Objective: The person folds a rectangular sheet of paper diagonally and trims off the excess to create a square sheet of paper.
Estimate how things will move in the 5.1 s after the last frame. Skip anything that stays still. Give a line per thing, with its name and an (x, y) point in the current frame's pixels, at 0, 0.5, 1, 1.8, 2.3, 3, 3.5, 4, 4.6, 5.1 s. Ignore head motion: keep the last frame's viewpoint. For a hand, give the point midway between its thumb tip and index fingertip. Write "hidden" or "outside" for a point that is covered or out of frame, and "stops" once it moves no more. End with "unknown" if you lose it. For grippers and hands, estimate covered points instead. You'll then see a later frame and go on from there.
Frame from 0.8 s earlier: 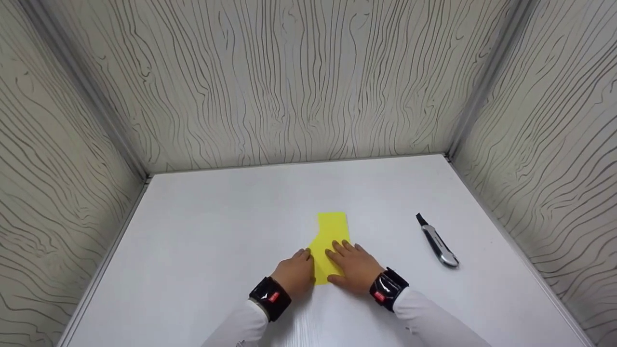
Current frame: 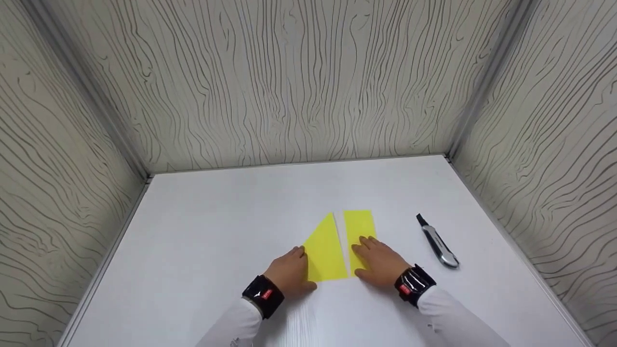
yellow square paper with a diagonal crease: (326, 255) (329, 256) (334, 254) (331, 252) (322, 247) (329, 243) (325, 241) (320, 250) (319, 255) (318, 255)
narrow yellow paper strip: (362, 239) (376, 240) (381, 240) stops
left hand: (318, 277) (322, 281) (328, 280) (328, 282) (315, 252) (325, 259) (307, 256) (291, 258) (291, 259) (300, 249)
right hand: (362, 266) (377, 265) (359, 255) (350, 267) (344, 259) (354, 256) (360, 260) (356, 274) (361, 284) (361, 277)

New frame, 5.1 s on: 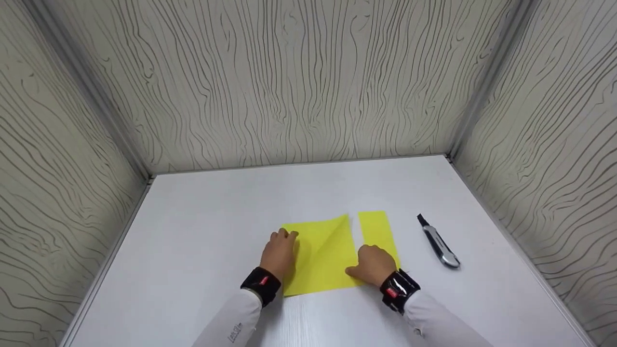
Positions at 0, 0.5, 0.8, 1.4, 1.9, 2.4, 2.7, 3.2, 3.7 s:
left hand: (301, 249) (322, 263) (325, 265) (322, 267) (311, 285) (297, 300) (293, 306) (300, 287) (309, 275)
right hand: (361, 278) (348, 266) (341, 268) (330, 267) (336, 258) (345, 246) (347, 243) (352, 236) (379, 245)

